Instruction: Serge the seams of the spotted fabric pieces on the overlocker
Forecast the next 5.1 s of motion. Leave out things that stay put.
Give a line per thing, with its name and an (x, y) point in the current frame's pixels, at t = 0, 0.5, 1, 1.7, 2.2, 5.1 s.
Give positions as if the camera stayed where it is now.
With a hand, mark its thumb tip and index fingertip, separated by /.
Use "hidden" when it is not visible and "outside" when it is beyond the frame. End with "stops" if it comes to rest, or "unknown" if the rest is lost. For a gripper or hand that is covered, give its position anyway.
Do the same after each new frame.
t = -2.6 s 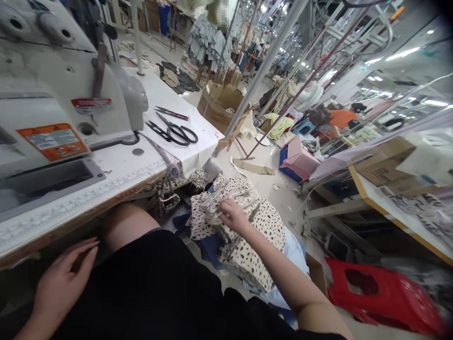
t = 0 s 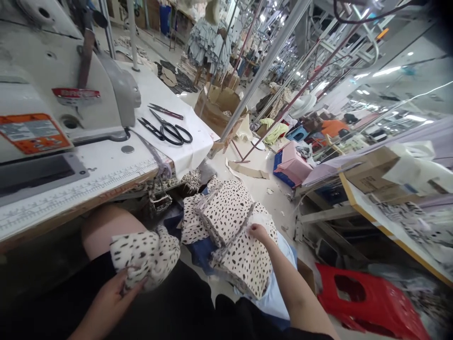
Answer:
cream fabric piece with black spots: (145, 258) (149, 254) (141, 258) hidden outside hidden
left hand: (147, 277)/(145, 274) (150, 275)/(149, 274) (133, 270)/(140, 262) unknown
right hand: (249, 226)/(249, 227) (225, 169)/(226, 166) (200, 200)/(195, 197) unknown

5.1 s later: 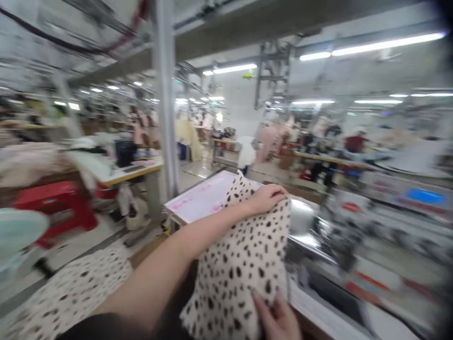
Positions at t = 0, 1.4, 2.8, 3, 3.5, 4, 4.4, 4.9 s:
cream fabric piece with black spots: (241, 264) (287, 264) (294, 251) (293, 249) (287, 242) (292, 239) (297, 238) (311, 249)
left hand: (285, 197)/(287, 198) (318, 227)/(322, 226) (286, 248)/(275, 238) (285, 242)/(273, 233) (283, 218)/(272, 219) (294, 211)/(282, 213) (292, 201)/(278, 190) (324, 249)/(339, 249)
right hand: (259, 301)/(258, 294) (341, 245)/(336, 245) (328, 298)/(314, 295) (322, 300)/(311, 287) (320, 285)/(312, 279) (326, 269)/(328, 290) (308, 272)/(305, 275) (322, 270)/(320, 287)

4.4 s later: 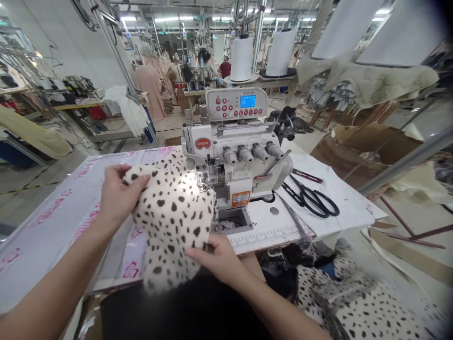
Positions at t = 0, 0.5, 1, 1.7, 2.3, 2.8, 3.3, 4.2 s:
cream fabric piece with black spots: (172, 219) (184, 224) (188, 207) (186, 200) (183, 206) (179, 211) (180, 207) (172, 185)
left hand: (150, 176)/(133, 169) (197, 211)/(209, 199) (196, 217)/(210, 203) (195, 219)/(209, 209) (195, 276)/(201, 243) (182, 262)/(197, 259) (188, 261)/(196, 259) (172, 203)/(195, 194)
right hand: (188, 253)/(191, 253) (197, 242)/(203, 254) (194, 240)/(218, 253) (195, 248)/(202, 261) (211, 254)/(199, 255) (205, 265)/(195, 267) (206, 262)/(192, 259) (216, 219)/(205, 220)

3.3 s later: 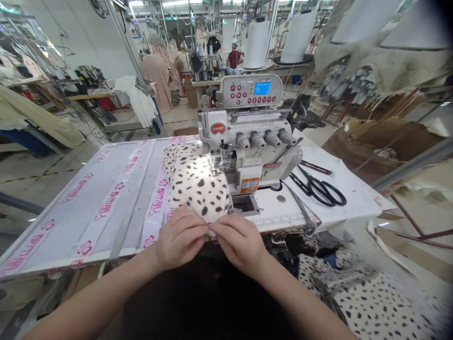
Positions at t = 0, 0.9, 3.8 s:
cream fabric piece with black spots: (197, 185) (187, 168) hidden
left hand: (203, 232)/(211, 228) (187, 183)/(208, 176) unknown
right hand: (220, 231)/(208, 228) (228, 198)/(218, 198) outside

